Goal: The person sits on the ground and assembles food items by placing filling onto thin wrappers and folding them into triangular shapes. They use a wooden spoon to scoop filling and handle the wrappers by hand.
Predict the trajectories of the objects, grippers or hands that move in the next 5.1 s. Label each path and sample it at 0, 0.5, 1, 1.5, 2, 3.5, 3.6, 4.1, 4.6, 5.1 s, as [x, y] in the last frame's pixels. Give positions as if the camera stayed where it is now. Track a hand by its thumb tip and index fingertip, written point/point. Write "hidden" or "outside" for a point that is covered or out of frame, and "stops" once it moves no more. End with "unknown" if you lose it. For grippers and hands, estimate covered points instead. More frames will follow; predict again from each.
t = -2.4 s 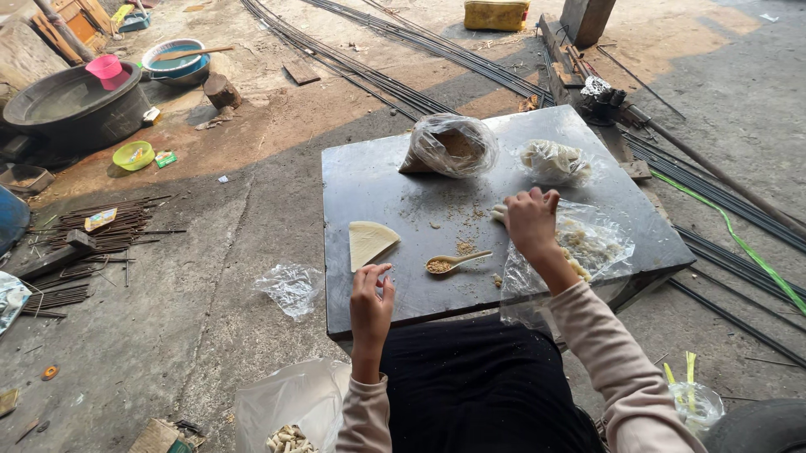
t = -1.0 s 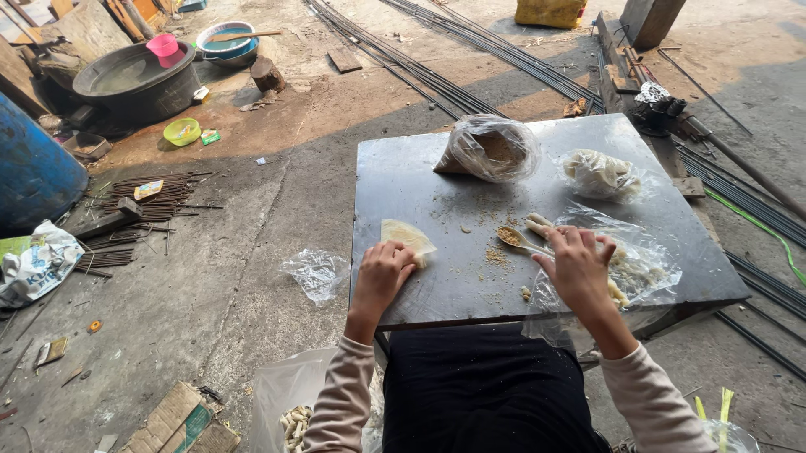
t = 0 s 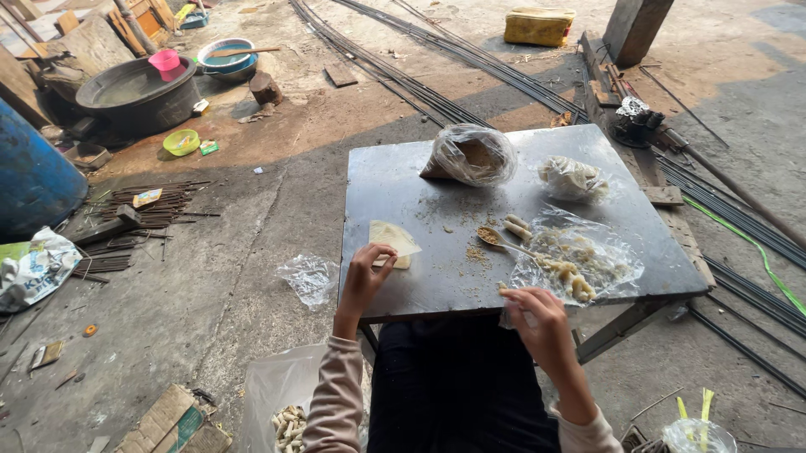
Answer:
thin triangular wrapper: [394, 242] [416, 225] [423, 230] [420, 220] stops
thin triangular wrapper: hidden hidden [380, 251] [376, 245] [429, 228] [425, 233] [424, 225] [427, 240] stops
left hand: [397, 260]/[395, 257] [409, 261]/[394, 241] [392, 280]/[391, 273] [378, 262]/[376, 257] [426, 237]/[425, 234] [414, 248]/[412, 243] [416, 250]/[416, 244] [413, 272]/[417, 261] [393, 280]/[387, 261] [387, 270]/[382, 269]
right hand: [502, 306]/[502, 291] [430, 226]/[432, 220] [432, 254]/[430, 254] [423, 261]/[425, 227] [441, 245]/[444, 239] [449, 242]/[449, 236] [451, 239]/[452, 232] [450, 273]/[451, 268] [455, 264]/[452, 252] [462, 242]/[458, 236]

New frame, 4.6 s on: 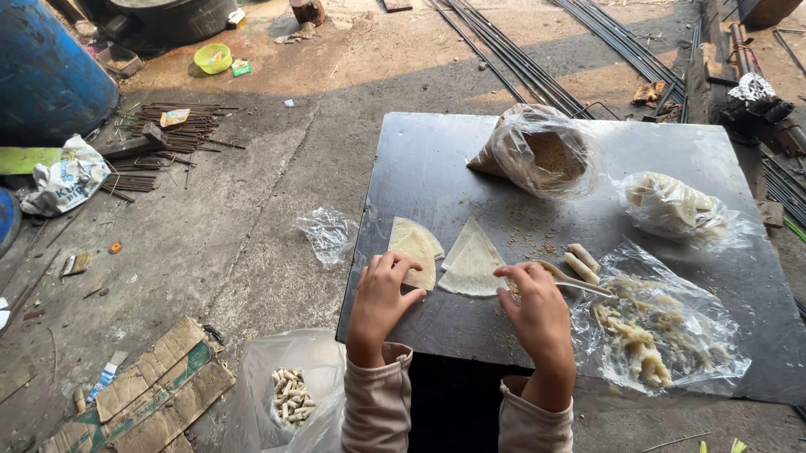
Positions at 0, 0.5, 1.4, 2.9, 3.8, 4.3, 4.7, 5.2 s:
thin triangular wrapper: hidden hidden hidden [424, 301] [417, 293] [419, 299] [426, 288] [443, 299]
left hand: [423, 291]/[419, 267] [418, 279]/[413, 276] [428, 295]/[417, 276] [423, 293]/[422, 284] [428, 299]/[416, 280] [417, 292]/[419, 280] [425, 297]/[410, 261] [432, 292]/[427, 277]
right hand: [501, 288]/[499, 273] [515, 267]/[511, 259] [467, 283]/[473, 277] [439, 310]/[444, 289] [435, 291]/[426, 286] [425, 305]/[426, 291] [430, 303]/[429, 277] [446, 286]/[437, 281]

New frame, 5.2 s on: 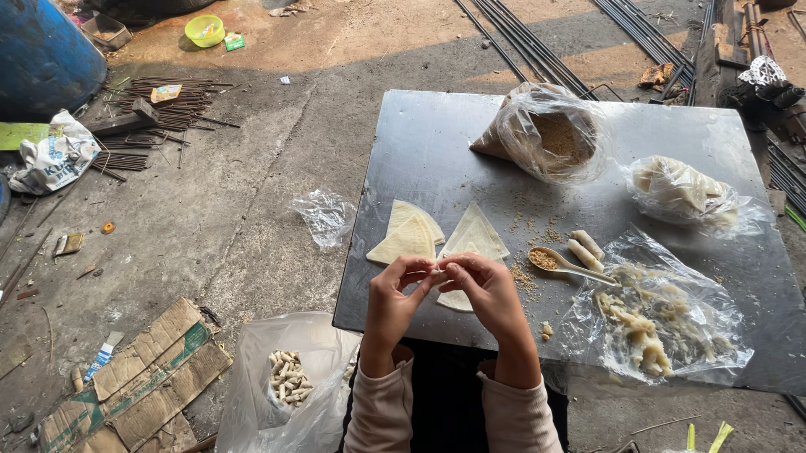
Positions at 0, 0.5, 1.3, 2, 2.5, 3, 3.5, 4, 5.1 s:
thin triangular wrapper: [451, 287] [445, 282] [455, 286] [478, 272] stops
thin triangular wrapper: hidden hidden hidden [403, 266] [459, 271] [474, 288] [481, 295] stops
thin triangular wrapper: hidden hidden hidden hidden [391, 264] [391, 264] [391, 264] [409, 270] hidden
left hand: [435, 276]/[430, 261] [425, 267]/[418, 244] [430, 269]/[423, 250] [386, 255]/[376, 237] [447, 280]/[439, 268] [455, 310]/[455, 301] [459, 332]/[463, 311] [413, 291]/[406, 283] [468, 319]/[463, 274]
right hand: [450, 270]/[440, 265] [436, 284]/[438, 265] [447, 275]/[446, 269] [492, 254]/[490, 249] [487, 270]/[486, 261] [501, 302]/[502, 291] [523, 297]/[517, 282] [516, 286]/[517, 270] [488, 300]/[495, 280]

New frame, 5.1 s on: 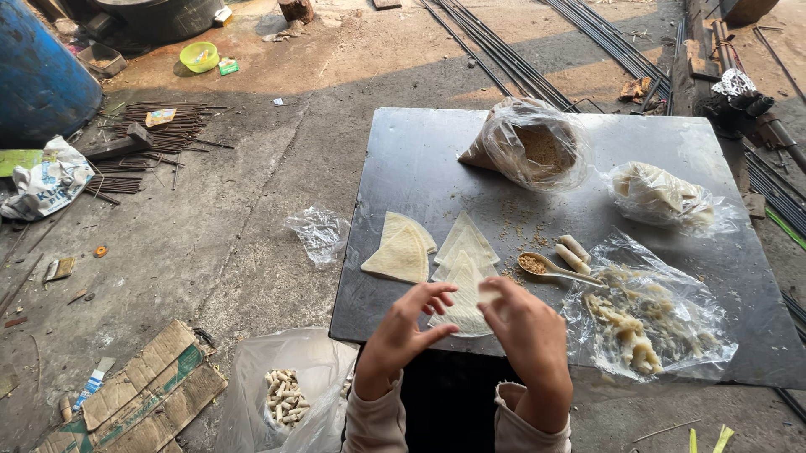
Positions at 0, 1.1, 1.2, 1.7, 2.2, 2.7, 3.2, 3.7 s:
thin triangular wrapper: hidden [457, 308] [458, 307] [483, 324] stops
left hand: [460, 324]/[455, 281] [446, 332]/[452, 310] [446, 333]/[447, 320] [447, 337]/[452, 321] [610, 305]/[615, 286] [604, 302]/[608, 275] [477, 319]/[462, 282] [460, 344]/[460, 332]
right hand: [480, 306]/[485, 287] [463, 323]/[466, 317] [470, 322]/[471, 318] [634, 363]/[636, 333] [661, 365]/[636, 323] [665, 364]/[643, 351] [544, 316]/[503, 292] [528, 306]/[489, 284]

